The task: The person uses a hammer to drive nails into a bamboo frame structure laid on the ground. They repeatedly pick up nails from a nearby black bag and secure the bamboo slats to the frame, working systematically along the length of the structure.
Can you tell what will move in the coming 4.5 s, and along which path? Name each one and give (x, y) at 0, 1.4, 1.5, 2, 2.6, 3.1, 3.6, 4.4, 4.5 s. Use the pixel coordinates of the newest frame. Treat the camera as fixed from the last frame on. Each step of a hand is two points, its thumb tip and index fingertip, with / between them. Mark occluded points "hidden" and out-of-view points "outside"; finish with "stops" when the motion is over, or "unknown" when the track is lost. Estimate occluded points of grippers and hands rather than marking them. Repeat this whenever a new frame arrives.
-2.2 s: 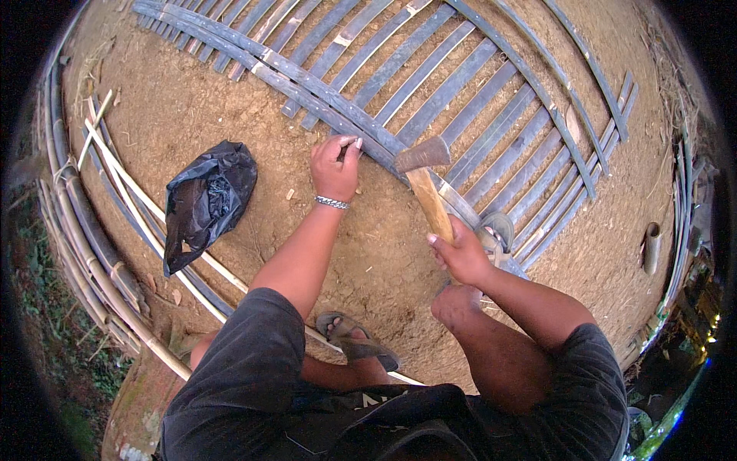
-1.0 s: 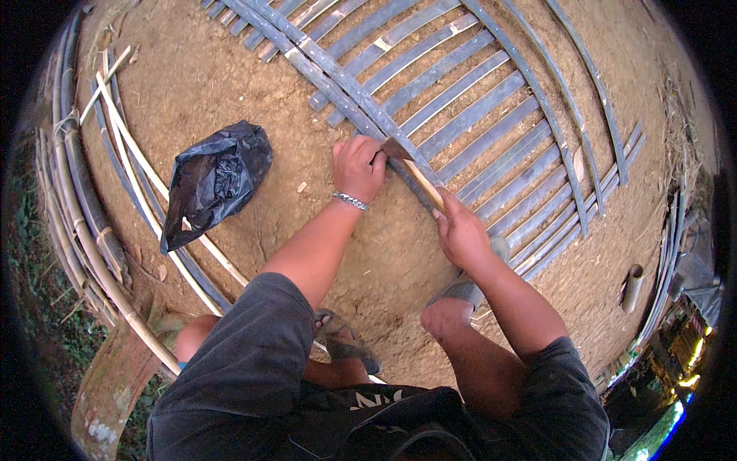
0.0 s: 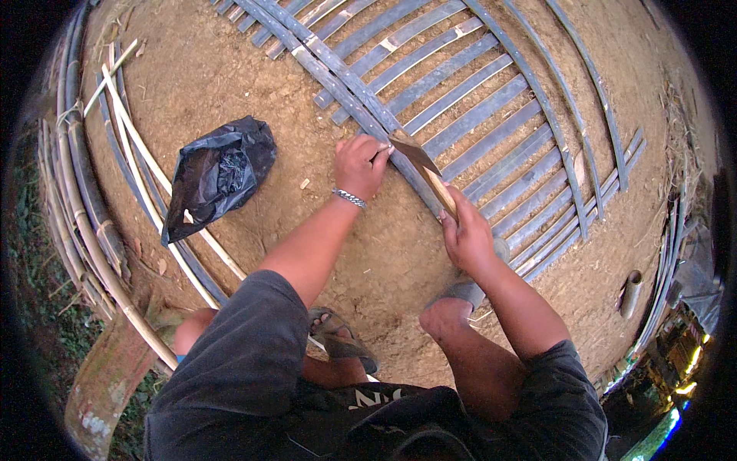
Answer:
wooden-handled hatchet hammer: (426, 172) (441, 184) (430, 181) (466, 193) (446, 172) (503, 183) (475, 203) (537, 191) (572, 227)
left hand: (387, 152)/(384, 150) (400, 87)/(394, 61) (402, 91)/(396, 65) (397, 89)/(395, 65) (398, 91)/(398, 68) (395, 89)/(395, 66) (397, 88)/(397, 64) (354, 76)/(350, 65) (314, 99)/(311, 97)
right hand: (443, 216)/(446, 186) (448, 227)/(455, 199) (447, 228)/(453, 201) (447, 218)/(456, 187) (445, 218)/(457, 193) (454, 215)/(461, 201) (439, 222)/(449, 196) (539, 251)/(552, 227) (568, 282)/(581, 261)

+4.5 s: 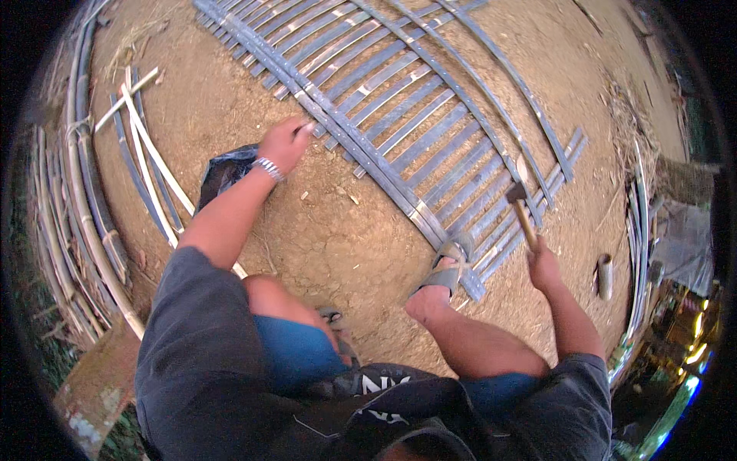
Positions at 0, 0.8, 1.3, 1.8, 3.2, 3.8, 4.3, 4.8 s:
wooden-handled hatchet hammer: (521, 211) (527, 341) (450, 207) (424, 157) (416, 158) (418, 182) stops
small metal nail: hidden hidden hidden (258, 211) (387, 173) stops
left hand: (310, 129)/(306, 129) (245, 182)/(243, 178) (239, 184)/(236, 181) (258, 211)/(256, 210) (386, 176)/(384, 175) stops
right hand: (528, 256)/(536, 237) (504, 355)/(509, 347) (465, 249)/(470, 233) (401, 187)/(409, 189) (399, 191)/(408, 190) (436, 210)/(436, 191) (440, 209)/(435, 188) (444, 205)/(439, 186)

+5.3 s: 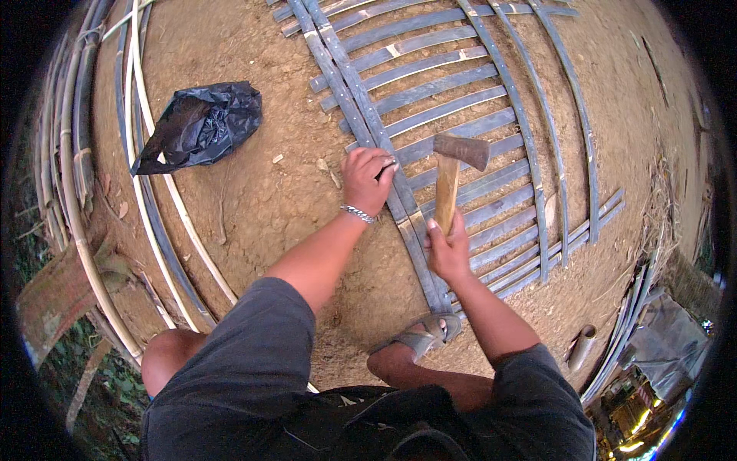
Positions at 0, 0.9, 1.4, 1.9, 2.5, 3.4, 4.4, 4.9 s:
wooden-handled hatchet hammer: (449, 176) (412, 191) (436, 187) (429, 199) (448, 212) (437, 169) (448, 191) (442, 188)
left hand: (392, 167)/(389, 160) (404, 107)/(403, 81) (403, 104)/(403, 81) (404, 105)/(404, 82) (403, 105)/(403, 82) (259, 111)/(249, 89) (350, 164)/(340, 159) (224, 126)/(221, 120)
right hand: (430, 221)/(439, 205) (433, 232)/(436, 206) (446, 228)/(447, 200) (442, 233)/(444, 206) (437, 228)/(440, 204) (447, 217)/(453, 197) (417, 224)/(427, 221) (413, 220)/(424, 216)

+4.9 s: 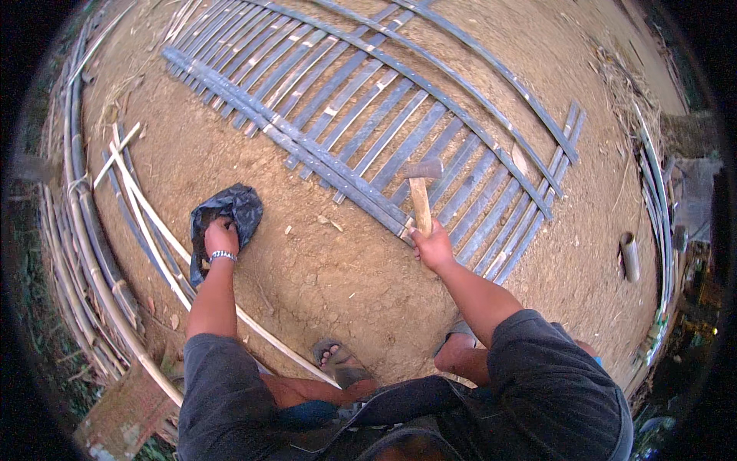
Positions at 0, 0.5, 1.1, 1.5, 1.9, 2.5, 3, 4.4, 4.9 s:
wooden-handled hatchet hammer: (420, 194) (417, 196) (419, 193) (418, 196) (421, 198) (423, 197) (411, 200) (398, 205) (398, 202)
small metal nail: hidden hidden (334, 208) (358, 207) (364, 202) stops
left hand: (233, 225)/(228, 222) (219, 222)/(217, 223) (333, 207)/(324, 201) (361, 207)/(359, 206) (365, 203)/(361, 202) stops
right hand: (411, 230)/(419, 224) (408, 230)/(414, 225) (409, 229)/(416, 224) (408, 230)/(416, 228) (410, 233)/(418, 229) (413, 235)/(420, 229) (421, 231)/(422, 214) (427, 224)/(417, 204) (430, 222)/(417, 202)

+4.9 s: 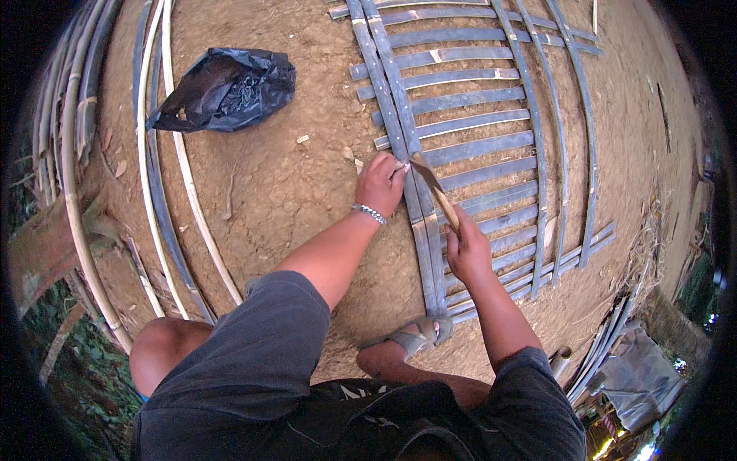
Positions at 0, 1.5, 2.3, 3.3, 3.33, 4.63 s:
wooden-handled hatchet hammer: (434, 189) (416, 199) (412, 211) (425, 228) (425, 243) (421, 195)
left hand: (401, 171)/(396, 168) (427, 106)/(429, 77) stops
right hand: (450, 230)/(453, 203) (435, 245)/(439, 217) (436, 246)/(437, 213) (438, 244)/(441, 217) (439, 246)/(442, 220) (450, 236)/(448, 209)

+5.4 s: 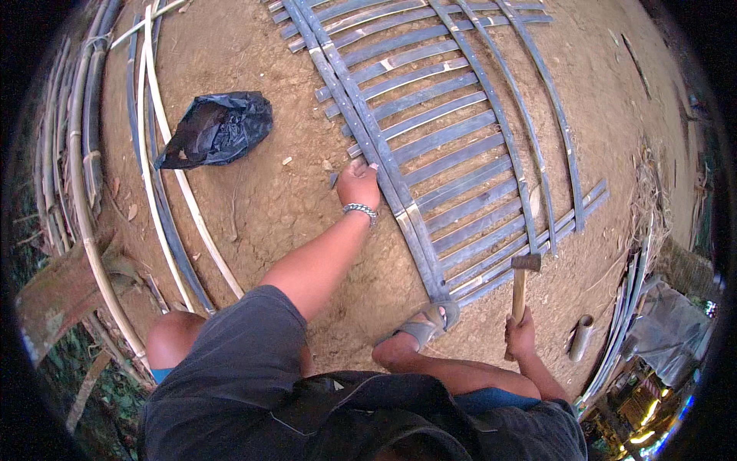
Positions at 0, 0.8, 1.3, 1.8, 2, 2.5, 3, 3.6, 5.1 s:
wooden-handled hatchet hammer: (521, 289) (501, 297) (494, 294) (494, 306) (494, 307) (494, 306) (492, 304) (489, 310) (487, 313)
left hand: (369, 163)/(360, 160) (373, 161)/(365, 160) (372, 162)/(364, 163) (372, 162)/(364, 159) (372, 162)/(366, 159) (372, 161)/(367, 158) (373, 162)/(369, 159) (370, 160)/(363, 156) (229, 128)/(225, 124)
right hand: (505, 315)/(512, 306) (486, 323)/(493, 315) (482, 322)/(489, 313) (481, 333)/(488, 324) (480, 334)/(488, 327) (480, 335)/(487, 327) (481, 333)/(488, 327) (478, 341)/(484, 335) (477, 346)/(486, 335)

